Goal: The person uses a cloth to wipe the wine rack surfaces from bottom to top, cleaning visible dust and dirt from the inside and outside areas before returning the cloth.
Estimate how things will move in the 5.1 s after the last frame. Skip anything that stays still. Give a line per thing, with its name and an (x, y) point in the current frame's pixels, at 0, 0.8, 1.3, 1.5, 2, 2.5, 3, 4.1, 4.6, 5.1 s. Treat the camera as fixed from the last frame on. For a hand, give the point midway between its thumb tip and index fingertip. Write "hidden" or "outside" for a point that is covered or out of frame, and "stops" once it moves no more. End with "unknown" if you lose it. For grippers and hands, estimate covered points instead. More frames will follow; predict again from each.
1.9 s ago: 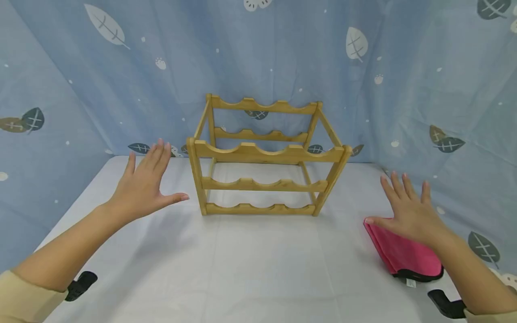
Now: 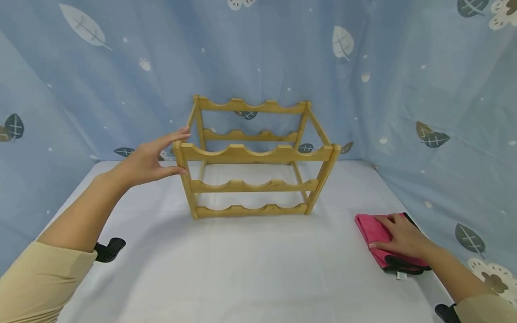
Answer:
pink cloth with black trim: (393, 243) (383, 247) (366, 237) (358, 232) (329, 227) (292, 209) (241, 188) (206, 191) (208, 208) (213, 224)
right hand: (374, 235) (366, 236) (348, 222) (340, 218) (313, 214) (276, 197) (224, 174) (186, 175) (188, 190) (192, 210)

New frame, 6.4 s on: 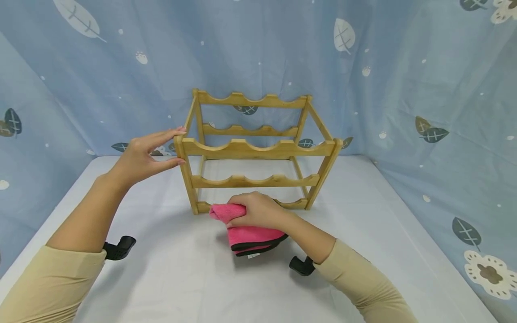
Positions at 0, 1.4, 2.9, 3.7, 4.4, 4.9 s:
pink cloth with black trim: (250, 231) (362, 177) (342, 213) (337, 224) (322, 222) (288, 209)
right hand: (223, 222) (348, 158) (322, 199) (316, 214) (301, 211) (267, 194)

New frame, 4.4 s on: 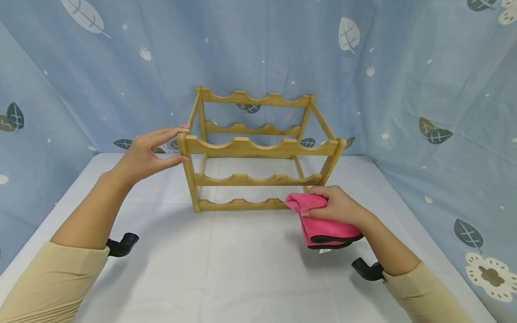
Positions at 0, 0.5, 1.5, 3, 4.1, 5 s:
pink cloth with black trim: (324, 222) (290, 209) (219, 181) (277, 182) (341, 186) (275, 209)
right hand: (304, 211) (269, 193) (199, 160) (265, 158) (339, 161) (260, 190)

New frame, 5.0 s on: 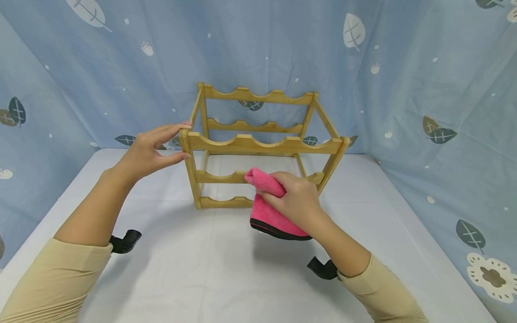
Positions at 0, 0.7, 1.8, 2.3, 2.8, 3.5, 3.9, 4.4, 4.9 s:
pink cloth with black trim: (277, 207) (227, 213) (243, 210) (258, 209) (281, 209) (313, 212) (335, 214) (327, 225) (285, 232)
right hand: (261, 188) (206, 198) (225, 189) (244, 188) (266, 187) (303, 190) (326, 192) (314, 205) (266, 213)

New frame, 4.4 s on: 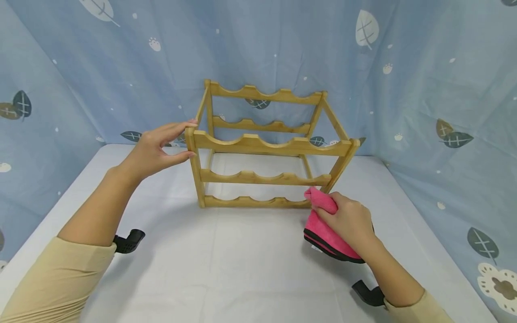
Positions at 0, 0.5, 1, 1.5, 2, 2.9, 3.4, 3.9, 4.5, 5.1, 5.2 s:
pink cloth with black trim: (334, 229) (290, 234) (250, 230) (232, 227) (235, 224) (262, 223) (277, 224) (300, 225) (323, 231) (342, 234) (344, 234)
left hand: (189, 141) (190, 141) (190, 141) (189, 141) (190, 141) (191, 141) (190, 141) (190, 141) (191, 141) (198, 139) (209, 137)
right hand: (320, 207) (271, 215) (228, 215) (213, 217) (218, 212) (245, 210) (262, 212) (285, 213) (306, 210) (328, 215) (330, 215)

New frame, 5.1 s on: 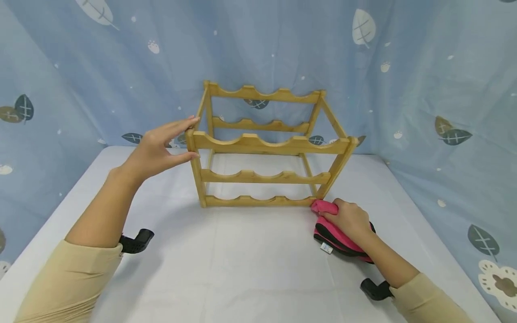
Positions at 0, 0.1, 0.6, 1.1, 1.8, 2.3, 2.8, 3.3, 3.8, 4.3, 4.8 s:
pink cloth with black trim: (341, 232) (343, 232) (356, 232) (369, 232) stops
wooden wine rack: (265, 148) (265, 148) (265, 148) (265, 149) (266, 151) (270, 161) (276, 159) (280, 169) (285, 167) stops
left hand: (196, 139) (206, 137) (293, 134) (362, 140) (361, 154) (365, 180) (363, 203) (353, 206) (336, 215) (301, 209) (280, 206)
right hand: (327, 214) (329, 214) (343, 212) (356, 213) (357, 214) (356, 213) stops

